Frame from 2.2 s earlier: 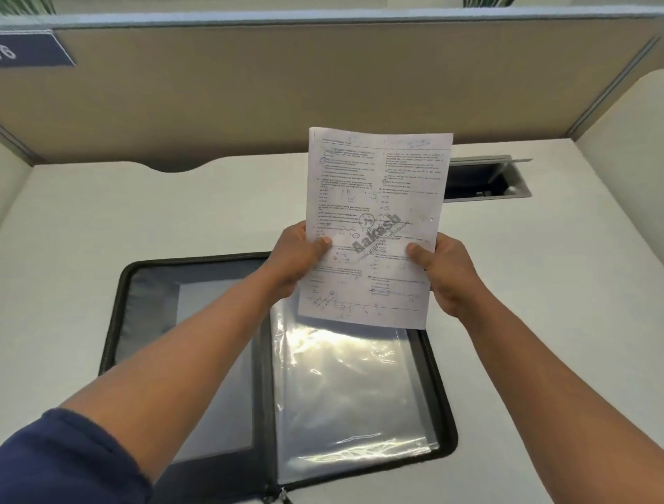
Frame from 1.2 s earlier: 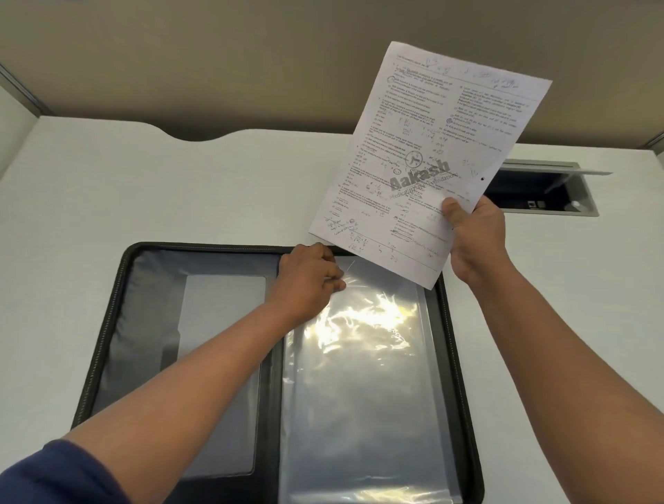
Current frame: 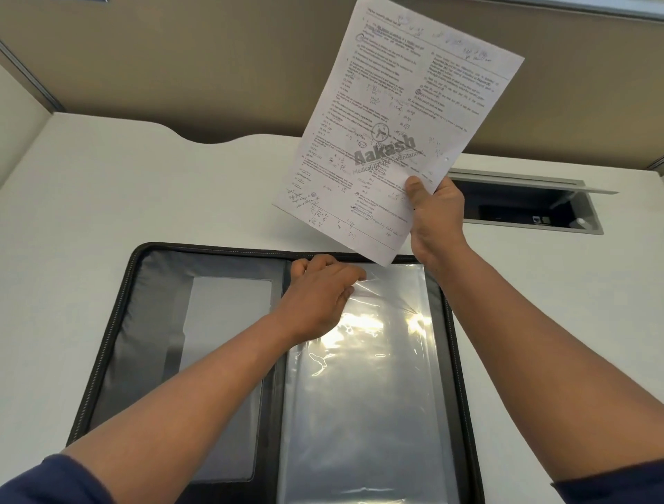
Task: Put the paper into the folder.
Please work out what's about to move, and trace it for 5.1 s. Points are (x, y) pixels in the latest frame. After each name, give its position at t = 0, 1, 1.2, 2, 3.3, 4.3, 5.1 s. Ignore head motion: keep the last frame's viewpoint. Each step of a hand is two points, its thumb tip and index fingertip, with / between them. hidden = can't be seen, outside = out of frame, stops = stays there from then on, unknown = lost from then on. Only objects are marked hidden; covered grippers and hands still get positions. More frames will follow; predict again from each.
printed white paper sheet: (392, 133) (395, 177) (396, 178) (391, 181) (373, 207) (372, 228) (370, 267)
left hand: (347, 287)/(361, 276) (332, 260)/(339, 255) (308, 236)/(309, 221) (305, 246)/(321, 231) (313, 229)/(315, 227) (402, 353)/(392, 299) (408, 349)/(395, 296)
right hand: (407, 180)/(407, 168) (413, 211)/(411, 198) (414, 211)/(412, 198) (413, 209)/(409, 195) (405, 222)/(398, 211) (409, 209)/(404, 197) (410, 201)/(410, 189)

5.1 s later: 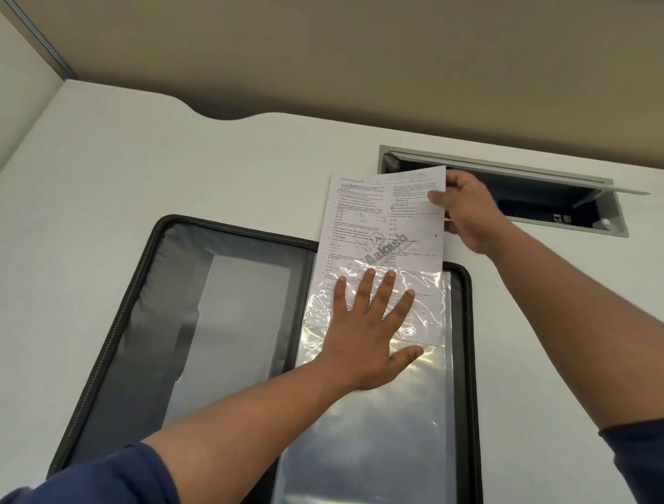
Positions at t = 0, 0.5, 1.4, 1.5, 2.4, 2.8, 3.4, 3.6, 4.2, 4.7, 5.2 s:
printed white paper sheet: (382, 257) (382, 254) (374, 324) (374, 327) (375, 345) (370, 370) (369, 389) (369, 393) (359, 392) stops
left hand: (417, 343)/(407, 288) (416, 343)/(404, 288) (421, 348)/(406, 290) (420, 348)/(406, 290) (422, 350)/(406, 289) (424, 356)/(410, 292) (424, 355)/(408, 292) (421, 351)/(408, 291) (362, 394)/(355, 333) (359, 450)/(349, 377) (244, 387)/(221, 337)
right hand: (428, 190)/(429, 178) (433, 182)/(422, 178) (423, 255)/(417, 248) (418, 254)/(411, 247) (382, 248)/(367, 252) (386, 270)/(372, 271) (367, 277)/(366, 284) (370, 274)/(361, 263) (371, 396)/(390, 344) (387, 427)/(411, 376) (390, 436)/(424, 384)

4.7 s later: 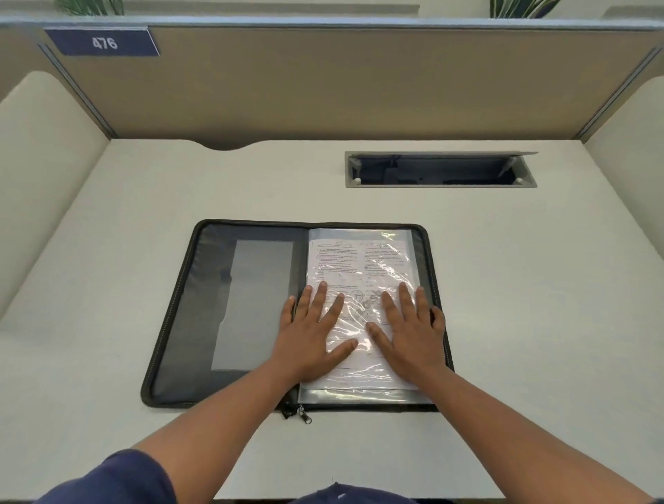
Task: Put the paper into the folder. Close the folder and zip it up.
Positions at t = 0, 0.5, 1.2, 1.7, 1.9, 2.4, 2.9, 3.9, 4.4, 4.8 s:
navy blue zippered folder: (301, 310) (301, 310) (287, 314) (285, 311) (287, 309) (347, 305) (344, 309) (331, 290) (332, 279) (334, 279)
left hand: (352, 338)/(339, 294) (265, 312)/(245, 284) (190, 290)/(159, 290) (161, 243)/(156, 236) (216, 216)/(212, 205) (366, 295)/(355, 270) (337, 339)/(315, 292) (300, 306)/(288, 300) (308, 297)/(294, 298) (307, 306)/(289, 309)
right hand: (371, 323)/(386, 293) (374, 330)/(397, 299) (355, 328)/(380, 295) (354, 325)/(380, 294) (364, 320)/(385, 298) (408, 290)/(392, 305) (399, 331)/(404, 302) (362, 347)/(361, 335) (294, 393)/(317, 400) (312, 400)/(320, 410)

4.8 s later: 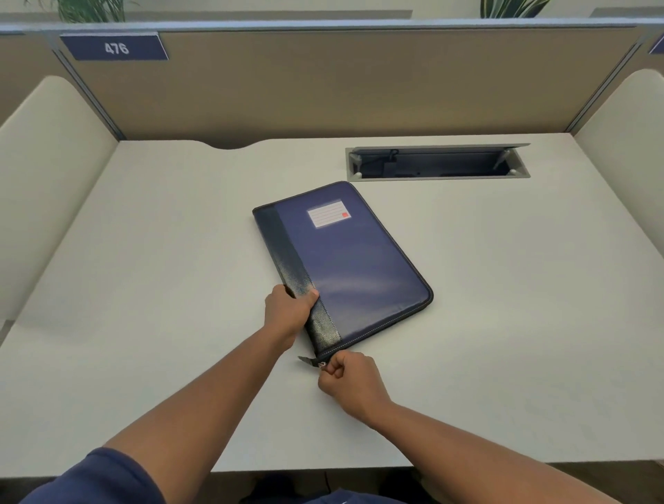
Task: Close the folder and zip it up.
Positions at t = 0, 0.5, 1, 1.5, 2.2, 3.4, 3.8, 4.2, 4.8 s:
left hand: (315, 291)/(297, 295) (314, 373)/(312, 363) (305, 372)/(303, 373) (277, 373)/(278, 368) (335, 354)/(334, 302) (327, 358)/(335, 302) (323, 360)/(332, 305) (355, 352)/(337, 312) (358, 350)/(353, 298)
right hand: (323, 377)/(331, 384) (326, 372)/(335, 385) (341, 357)/(351, 370) (351, 353)/(363, 368) (342, 358)/(350, 374) (357, 355)/(360, 368) (368, 349)/(370, 361) (368, 347)/(369, 358) (365, 348)/(364, 360)

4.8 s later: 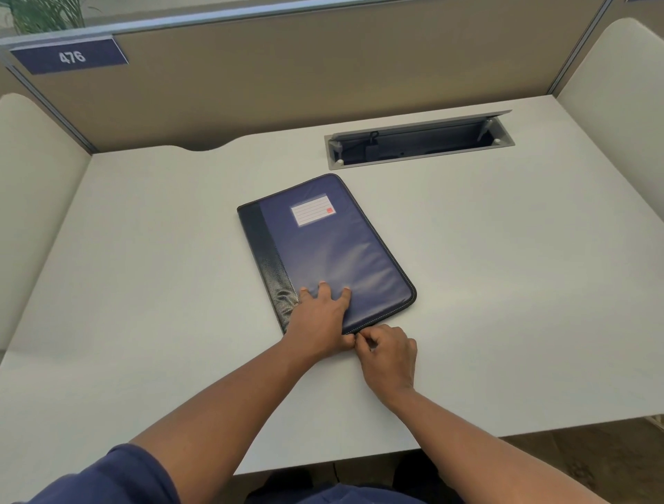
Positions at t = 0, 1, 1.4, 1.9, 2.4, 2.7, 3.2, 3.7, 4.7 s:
navy blue zippered folder: (323, 260) (322, 262) (321, 263) (322, 264) (324, 264) (322, 266) (316, 272) (308, 279) (300, 292)
left hand: (355, 339)/(345, 288) (348, 342)/(343, 292) (349, 341)/(344, 294) (350, 341)/(344, 305) (357, 339)/(348, 303) (348, 337)/(344, 297) (324, 356)/(330, 308) (323, 370)/(319, 322) (373, 359)/(359, 308)
right hand: (361, 337)/(361, 349) (381, 332)/(388, 346) (376, 332)/(374, 339) (375, 329)/(376, 343) (364, 338)/(363, 350) (404, 318)/(401, 328) (410, 311)/(419, 322) (389, 320)/(391, 327) (372, 331)/(372, 336)

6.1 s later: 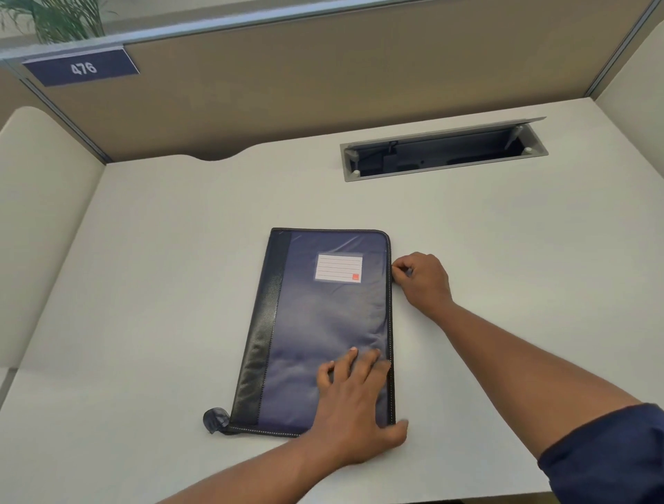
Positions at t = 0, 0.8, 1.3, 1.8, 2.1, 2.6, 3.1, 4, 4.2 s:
navy blue zippered folder: (322, 325) (326, 321) (329, 320) (329, 316) (327, 317) (325, 309) (321, 272) (294, 247) (300, 262)
left hand: (401, 410)/(386, 358) (354, 299)/(332, 261) (355, 298)/(333, 262) (354, 291)/(329, 260) (311, 245)/(269, 237) (272, 222)/(275, 232) (242, 182)/(249, 184) (232, 219)/(191, 192) (245, 246)/(205, 220)
right hand: (397, 271)/(396, 279) (392, 237)/(393, 247) (374, 218)/(373, 218) (364, 216)/(363, 218) (366, 215)/(368, 218) (362, 205)/(361, 203) (357, 146)/(359, 145) (390, 96)/(391, 91) (395, 120)/(396, 105)

